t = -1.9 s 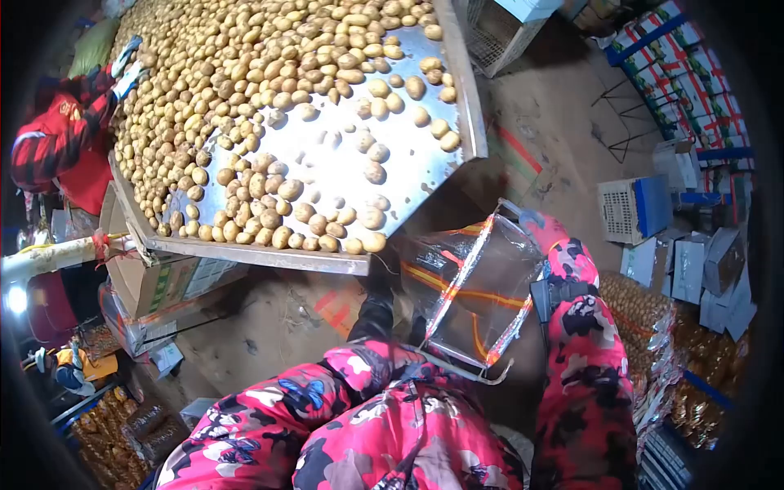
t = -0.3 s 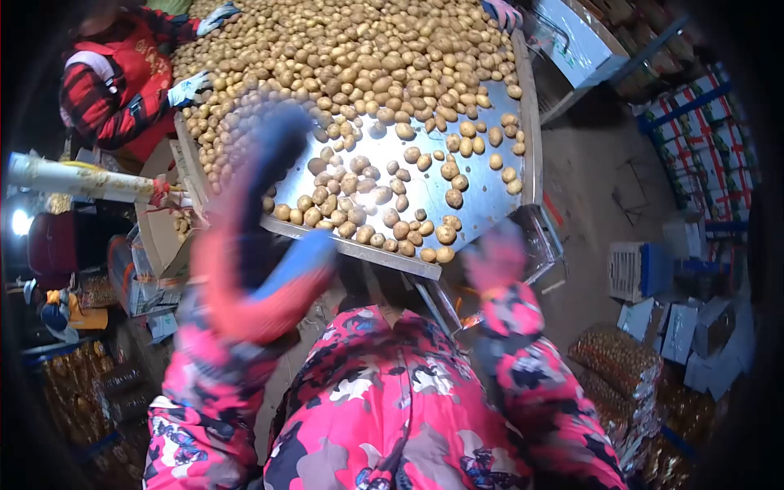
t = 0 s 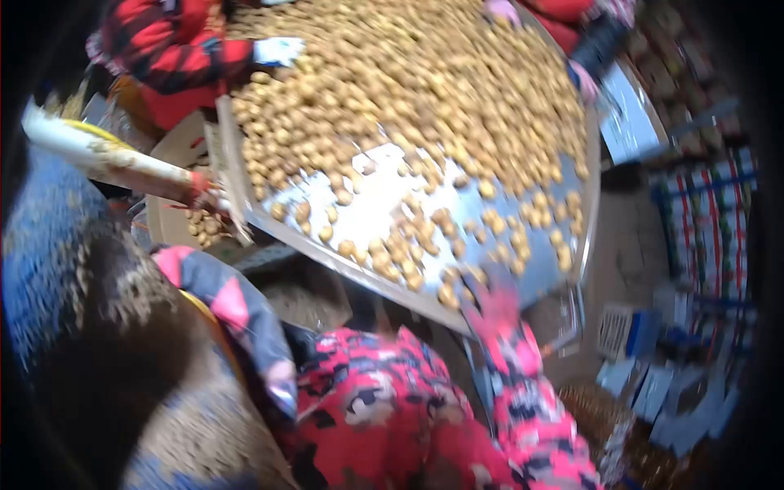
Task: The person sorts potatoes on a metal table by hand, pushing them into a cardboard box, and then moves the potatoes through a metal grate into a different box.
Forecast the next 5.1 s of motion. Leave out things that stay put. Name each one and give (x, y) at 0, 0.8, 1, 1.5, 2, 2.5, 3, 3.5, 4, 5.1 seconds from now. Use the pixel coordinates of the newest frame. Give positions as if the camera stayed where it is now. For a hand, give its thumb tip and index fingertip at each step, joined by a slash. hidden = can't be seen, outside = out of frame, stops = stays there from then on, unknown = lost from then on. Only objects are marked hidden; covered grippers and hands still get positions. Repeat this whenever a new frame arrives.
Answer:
loose yellow potatoes: (441, 239) (492, 229) (502, 237) (517, 220) (485, 222) (504, 242) (500, 239) (484, 224) (479, 241) (483, 210)
left hand: (418, 392)/(428, 240) (354, 240)/(336, 189) (423, 271)/(437, 230) (486, 133)/(488, 105) (443, 264)/(462, 232) (455, 189)/(468, 162) (471, 305)/(498, 280) (463, 255)/(471, 219) (463, 224)/(477, 212) (388, 268)/(394, 219)
right hand: (461, 300)/(466, 273) (469, 243)/(491, 216) (490, 267)/(512, 238) (514, 305)/(536, 281) (521, 177)/(520, 158) (520, 307)/(537, 288) (508, 310)/(530, 292) (508, 243)/(525, 220) (499, 299)/(519, 278) (542, 212)/(560, 190)

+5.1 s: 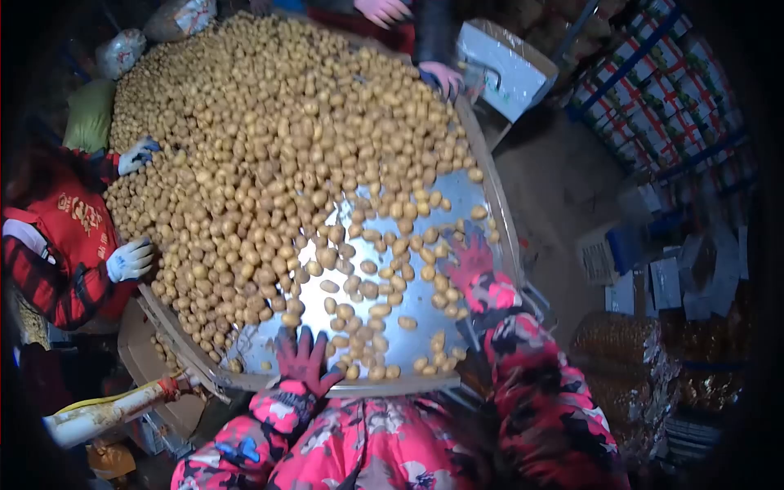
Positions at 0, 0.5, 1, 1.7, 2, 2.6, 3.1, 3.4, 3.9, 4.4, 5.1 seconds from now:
loose yellow potatoes: (392, 282) (424, 293) (412, 304) (414, 288) (395, 294) (396, 306) (389, 316) (382, 302) (370, 292) (368, 305) (397, 283)
small yellow potato: hidden hidden hidden hidden hidden hidden hidden hidden (377, 285) (421, 302) hidden
left hand: (338, 374)/(320, 335) (343, 260)/(333, 227) (324, 344)/(311, 309) (280, 266)/(261, 239) (369, 327)/(365, 293) (382, 367)/(369, 332) (328, 330)/(319, 298) (311, 360)/(301, 330) (285, 347)/(266, 323) (291, 348)/(276, 324) (338, 258)/(317, 222)
right hand: (449, 249)/(457, 218) (412, 361)/(412, 337) (447, 322)/(451, 291) (465, 297)/(476, 270) (436, 282)/(428, 255) (441, 344)/(455, 316) (450, 319)/(453, 293) (381, 370)/(377, 341) (377, 315)/(375, 299) (423, 306)/(422, 290) (461, 301)/(466, 284)

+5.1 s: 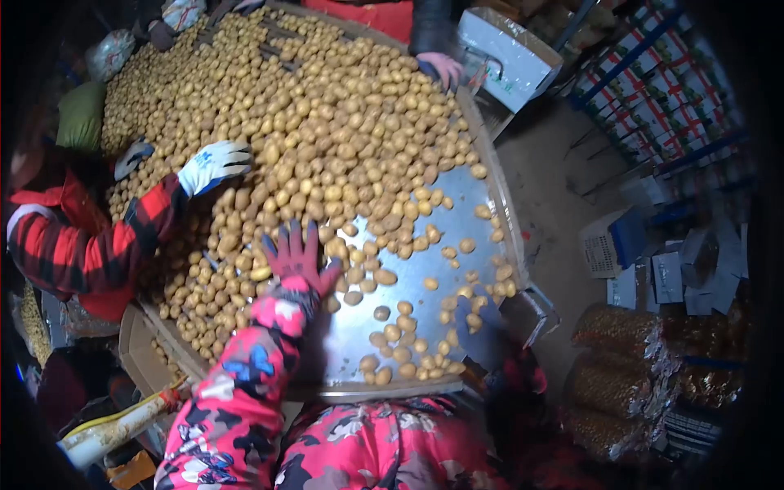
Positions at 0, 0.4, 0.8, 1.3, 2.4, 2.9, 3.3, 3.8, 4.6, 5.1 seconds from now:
loose yellow potatoes: (398, 288) (409, 297) (381, 262) (374, 245) (389, 288) (377, 299) (409, 298) (430, 294) (426, 309) (419, 309)
left hand: (336, 263)/(313, 226) (318, 353)/(298, 318) (276, 354)/(251, 330) (272, 355)/(249, 333) (347, 339)/(348, 305) (360, 359)/(358, 329) (367, 366)/(367, 326) (419, 331)/(418, 289) (386, 329)/(385, 297) (362, 377)/(359, 339)
right hand: (464, 308)/(469, 289) (499, 86)/(510, 89) (348, 89)/(357, 55) (330, 154)/(335, 140) (410, 362)/(413, 336) (399, 277)/(393, 247) (397, 366)/(402, 332) (499, 288)/(514, 264) (497, 316)/(503, 293) (436, 362)/(445, 329)

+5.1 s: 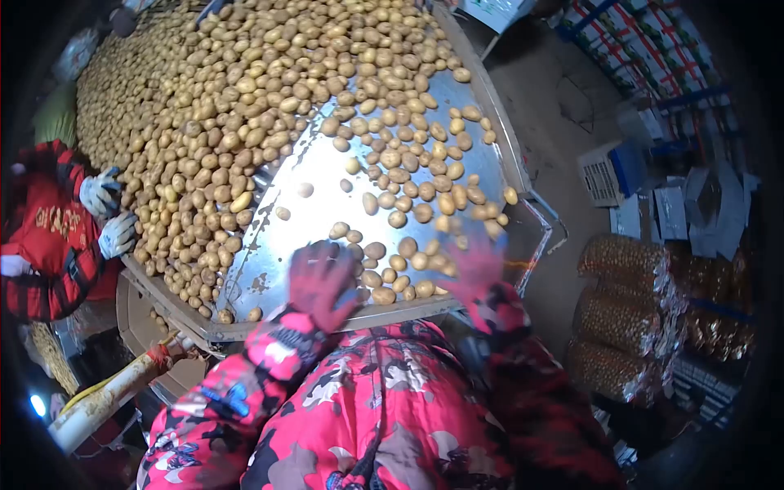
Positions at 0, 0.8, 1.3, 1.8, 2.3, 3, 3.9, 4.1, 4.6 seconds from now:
loose yellow potatoes: (410, 214) (368, 218) (373, 197) (321, 223) (321, 223) (345, 176) (347, 223) (373, 227) (402, 202)
left hand: (354, 296)/(345, 250) (222, 184)/(197, 156) (310, 272)/(313, 256) (307, 454)/(285, 439) (255, 348)/(233, 322) (220, 143)/(207, 131) (234, 222)/(212, 202) (330, 249)/(313, 208) (387, 281)/(396, 242)
right hand: (437, 275)/(443, 236) (419, 273)/(424, 244) (421, 228)/(432, 190) (242, 296)/(225, 284) (440, 333)/(439, 339) (450, 284)/(457, 246) (479, 303)/(494, 271) (495, 274)/(515, 242) (457, 271)/(466, 242)

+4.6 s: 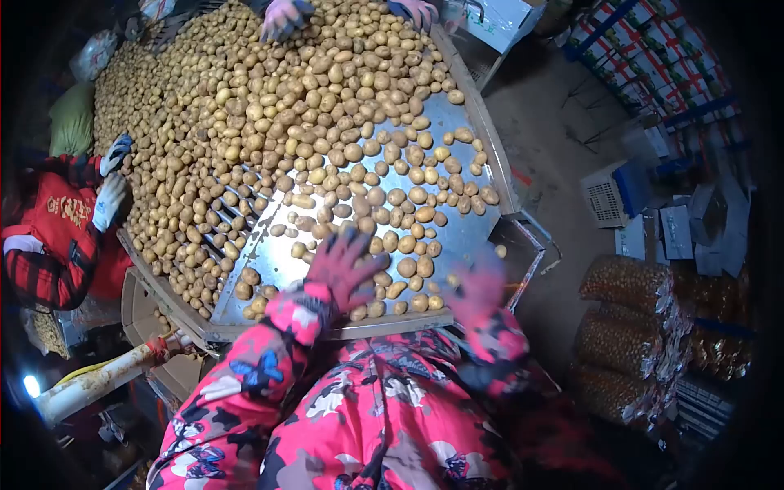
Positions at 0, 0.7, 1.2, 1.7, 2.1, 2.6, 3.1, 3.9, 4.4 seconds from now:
loose yellow potatoes: (386, 220) (358, 228) (369, 209) (351, 203) (346, 198) (355, 214) (372, 197) (373, 201) (333, 214)
left hand: (372, 295)/(382, 258) (386, 319)/(379, 275) (366, 278)/(369, 237) (328, 261)/(328, 224) (280, 130)/(271, 107) (316, 288)/(324, 253) (371, 285)/(384, 247) (381, 308)/(388, 268) (255, 236)/(231, 209)
right hand: (441, 288)/(450, 260) (429, 217)/(432, 186) (423, 274)/(427, 241) (397, 184)/(385, 159) (454, 112)/(460, 80) (367, 112)/(376, 91) (406, 256)/(409, 235) (397, 288)/(400, 261) (398, 239)/(394, 214)

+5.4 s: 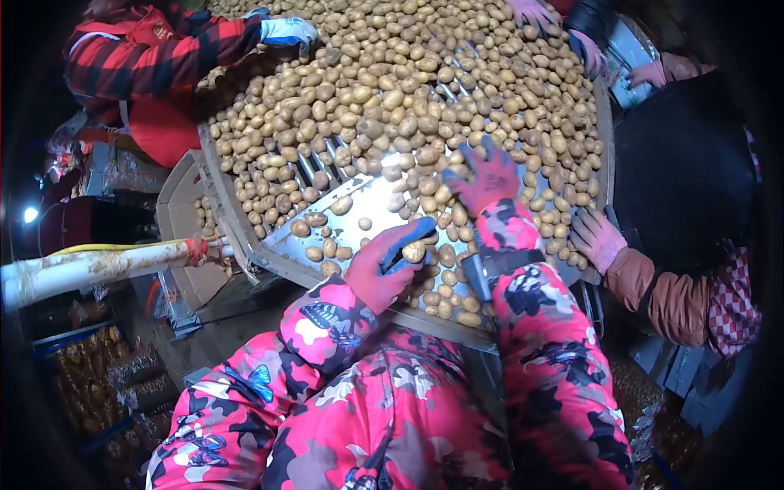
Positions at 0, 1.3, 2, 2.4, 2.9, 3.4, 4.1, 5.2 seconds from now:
loose yellow potatoes: (447, 233) (461, 232) (464, 212) (439, 239) (464, 235) (447, 210) (412, 220) (379, 204)
left hand: (414, 271)/(420, 225) (396, 301)/(405, 264) (422, 184)/(425, 148) (372, 294)/(396, 277) (393, 320)/(418, 300) (394, 148)/(392, 106) (342, 252)/(334, 208) (304, 227)/(295, 195)
right hand: (448, 178)/(463, 146) (414, 300)/(422, 269) (449, 296)/(472, 266) (461, 268)/(493, 243) (495, 312)/(531, 300) (483, 307)/(511, 285) (448, 162)/(462, 147) (411, 128)/(404, 103)

